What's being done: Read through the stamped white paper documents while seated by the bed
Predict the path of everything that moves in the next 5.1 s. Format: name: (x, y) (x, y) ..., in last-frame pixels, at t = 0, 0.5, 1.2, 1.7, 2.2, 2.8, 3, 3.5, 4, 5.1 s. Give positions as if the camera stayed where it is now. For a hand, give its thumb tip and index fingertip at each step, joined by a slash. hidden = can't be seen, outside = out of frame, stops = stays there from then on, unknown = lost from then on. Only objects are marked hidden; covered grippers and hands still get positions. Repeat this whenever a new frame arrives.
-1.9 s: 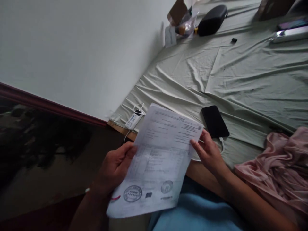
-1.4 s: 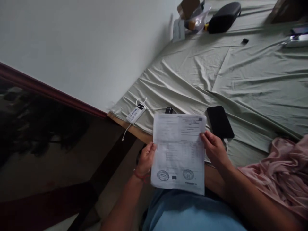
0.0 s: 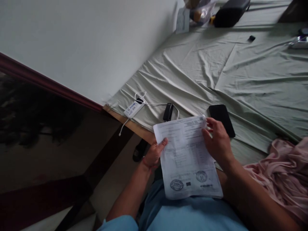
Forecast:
stamped white paper documents: (187, 158) (190, 163) (187, 161) (185, 155) (188, 156) (187, 156) (187, 155) (188, 156) (189, 155) (186, 145)
black stapler: (168, 112) (168, 112) (168, 112) (168, 112) (168, 112) (168, 112) (168, 112) (168, 112) (169, 111) (172, 106)
left hand: (167, 138)/(171, 136) (167, 139)/(172, 136) (159, 138)/(166, 139) (159, 134)/(166, 134) (160, 125)/(160, 129) (162, 123)/(161, 127) (162, 124)/(163, 127) (158, 120)/(163, 114) (160, 123)/(169, 117) (164, 140)/(167, 145)
right hand: (203, 127)/(203, 121) (179, 126)/(172, 122) (189, 122)/(190, 122) (195, 132)/(193, 134) unknown

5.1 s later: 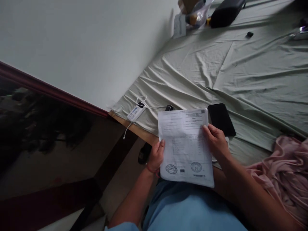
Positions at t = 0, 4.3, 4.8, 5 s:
stamped white paper documents: (185, 146) (177, 137) stops
pink cloth: (282, 172) hidden hidden (260, 157)
left hand: (164, 141)/(168, 146) (161, 134)/(160, 142) stops

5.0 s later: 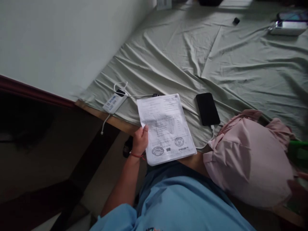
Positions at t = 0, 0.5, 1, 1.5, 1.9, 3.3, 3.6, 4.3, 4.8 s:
stamped white paper documents: (166, 128) (166, 131) (166, 129) (166, 130) (169, 130) (179, 117) (180, 116) (180, 114) (173, 116)
left hand: (147, 126)/(146, 134) (147, 126)/(147, 135) (146, 125)/(150, 129) (145, 124)/(149, 125) (146, 127)/(151, 128) (155, 142)/(158, 150) (155, 145)/(157, 149) (151, 143)/(156, 145) (154, 140)/(156, 143)

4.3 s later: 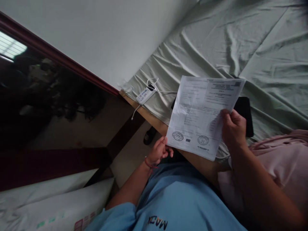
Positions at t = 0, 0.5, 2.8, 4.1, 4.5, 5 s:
stamped white paper documents: (202, 116) (195, 116) (181, 106) (187, 127) (187, 131) (187, 132)
left hand: (168, 136)/(172, 140) (171, 135)/(173, 139) (170, 127)/(166, 116) (171, 126)/(173, 127) (168, 118)/(168, 116) (167, 118)/(167, 116)

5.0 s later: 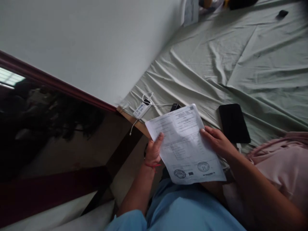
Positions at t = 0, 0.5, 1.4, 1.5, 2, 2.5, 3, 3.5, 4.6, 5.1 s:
stamped white paper documents: (184, 145) (186, 148) (193, 159) (194, 158) (195, 155) (194, 154) (194, 154) (194, 153) (188, 141) (184, 130)
left hand: (162, 133)/(163, 130) (163, 134)/(166, 131) (166, 131)/(168, 134) (168, 131)/(168, 135) (170, 126)/(169, 130) (169, 123)/(173, 116) (171, 120)/(174, 116) (169, 124)/(175, 117) (167, 139)/(172, 143) unknown
right hand: (199, 130)/(197, 136) (200, 129)/(197, 134) (201, 131)/(202, 138) (202, 131)/(202, 137) (206, 129)/(205, 135) (207, 130)/(205, 136) (208, 129)/(206, 136) (208, 129)/(207, 136) (208, 124)/(205, 128) (202, 128)/(204, 130)

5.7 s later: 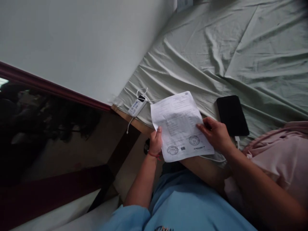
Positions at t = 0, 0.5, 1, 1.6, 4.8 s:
stamped white paper documents: (180, 127) (185, 130) (185, 135) (188, 149) (162, 138)
left hand: (160, 127)/(165, 129) (162, 127)/(165, 134) (161, 133)/(161, 142) (164, 141)/(169, 144) unknown
right hand: (197, 125)/(202, 128) (201, 123)/(206, 128) (199, 124)/(207, 130) (199, 124)/(204, 130) (205, 134)/(208, 133)

